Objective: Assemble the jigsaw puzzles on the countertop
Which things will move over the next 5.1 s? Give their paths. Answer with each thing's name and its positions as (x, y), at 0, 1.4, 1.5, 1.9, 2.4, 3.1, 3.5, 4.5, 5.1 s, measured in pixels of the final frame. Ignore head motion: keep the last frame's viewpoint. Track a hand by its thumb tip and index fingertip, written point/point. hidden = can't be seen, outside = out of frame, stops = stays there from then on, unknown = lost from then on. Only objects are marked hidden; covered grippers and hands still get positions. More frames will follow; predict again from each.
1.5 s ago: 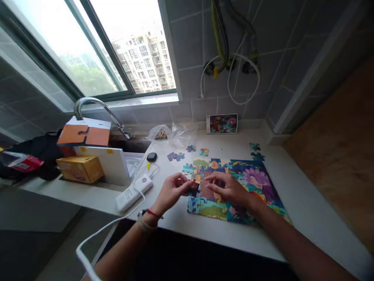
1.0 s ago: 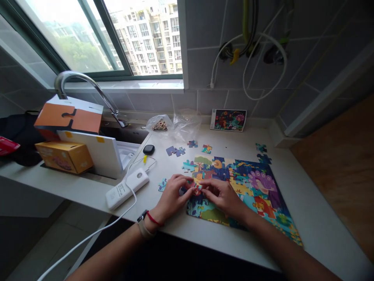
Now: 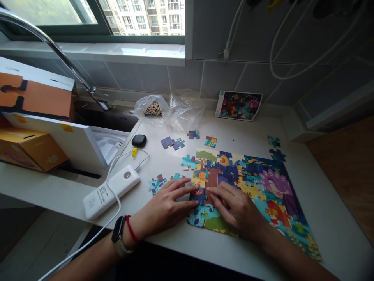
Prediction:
left hand: (190, 207)/(199, 204) (192, 210)/(197, 203) (193, 211)/(198, 199) (193, 213)/(197, 198) (192, 225)/(196, 215) (194, 226)/(196, 222) (195, 227)/(196, 221) (197, 228)/(194, 190) (196, 225)/(194, 190)
right hand: (214, 196)/(205, 190) (211, 202)/(206, 200) (211, 202)/(206, 199) (208, 214)/(198, 204) (207, 212)/(198, 205) (207, 211)/(199, 204) (207, 214)/(198, 205) (227, 187)/(218, 182) (212, 205)/(203, 200)

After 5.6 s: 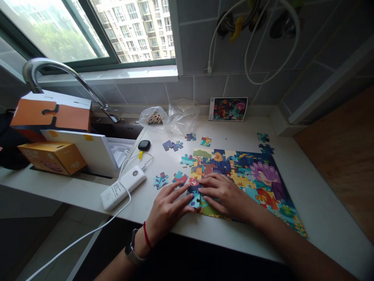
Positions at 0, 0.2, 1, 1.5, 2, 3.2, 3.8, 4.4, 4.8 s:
teal puzzle piece with leaf pattern: (195, 201) (197, 200) (196, 197) (195, 186) (196, 201) (167, 200) stops
left hand: (193, 207)/(194, 195) (194, 207)/(196, 199) (190, 200)/(195, 199) (196, 184)/(195, 188) (189, 198)/(194, 205) (152, 197)/(174, 196) (190, 164)/(198, 163) (190, 179)/(194, 163) (189, 183)/(194, 164)
right hand: (205, 196)/(197, 192) (205, 196)/(198, 193) (205, 195)/(198, 192) (205, 198)/(197, 191) (204, 198)/(197, 193) (217, 176)/(208, 173) (218, 177)/(214, 171) (202, 177)/(198, 172) (195, 176)/(191, 172)

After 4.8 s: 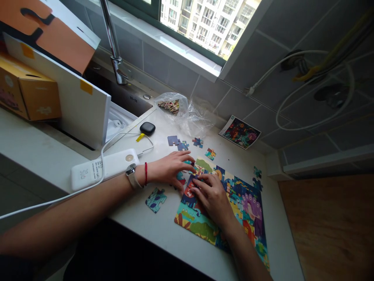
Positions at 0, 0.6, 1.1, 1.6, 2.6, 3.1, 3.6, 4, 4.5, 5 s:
left hand: (184, 191)/(196, 174) (190, 184)/(194, 182) (190, 183)/(194, 182) (191, 185)/(195, 182) (191, 185)/(195, 181) (190, 188)/(197, 179) (191, 188)/(195, 177) (192, 187)/(194, 177) (192, 188)/(197, 180) (186, 200)/(197, 180)
right hand: (194, 186)/(191, 181) (205, 192)/(201, 192) (200, 195)/(195, 190) (200, 196)/(195, 193) (199, 196)/(194, 192) (198, 191)/(196, 185) (199, 191)/(195, 188) (199, 190)/(194, 189) (210, 181)/(207, 182) (207, 183)/(203, 185)

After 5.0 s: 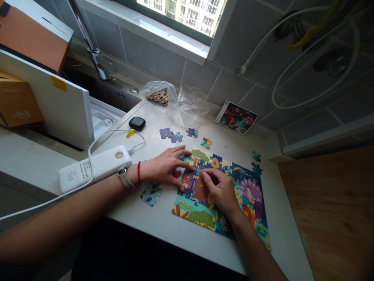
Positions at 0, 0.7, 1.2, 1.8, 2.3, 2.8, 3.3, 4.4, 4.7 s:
left hand: (183, 191)/(193, 171) (178, 199)/(198, 164) (179, 199)/(197, 166) (180, 199)/(198, 174) (189, 205)/(193, 187) (188, 197)/(203, 175) (190, 200)/(199, 182) (191, 195)/(191, 183) (192, 191)/(192, 179)
right hand: (203, 172)/(199, 174) (207, 171)/(203, 173) (207, 171)/(203, 173) (222, 162)/(210, 169) (234, 160)/(217, 169) stops

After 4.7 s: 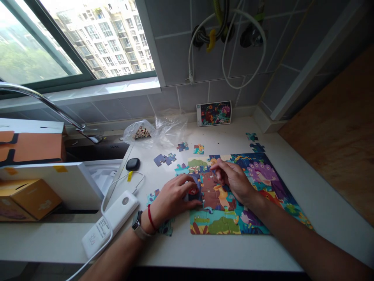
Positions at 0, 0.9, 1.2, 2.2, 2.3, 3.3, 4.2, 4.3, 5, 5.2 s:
dark blue puzzle piece with red animal: (194, 192) (192, 190) (193, 186) hidden hidden (194, 185) (195, 180) (195, 180) hidden hidden
left hand: (201, 202)/(197, 191) (197, 198)/(195, 190) (197, 194)/(198, 186) (200, 192)/(201, 185) (201, 192)/(201, 185) (200, 190)/(199, 177) (198, 182)/(199, 172) (197, 182)/(199, 172) (199, 187)/(200, 170) (198, 186)/(200, 170)
right hand: (217, 159)/(211, 170) (207, 178)/(203, 164) stops

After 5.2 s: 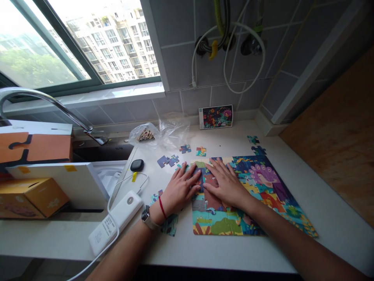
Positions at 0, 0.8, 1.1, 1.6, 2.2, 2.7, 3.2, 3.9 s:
left hand: (200, 187)/(202, 172) (190, 183)/(192, 172) (193, 194)/(193, 174) (190, 183)/(191, 175) (184, 175)/(186, 173) (183, 173)/(185, 174) (173, 170)/(180, 168) (178, 159)/(177, 149)
right hand: (204, 183)/(204, 165) (204, 193)/(197, 176) (204, 194)/(196, 176) (239, 160)/(230, 157) (253, 149)/(242, 152) (248, 148)/(240, 155) (286, 135)/(280, 142) (292, 141)/(283, 141)

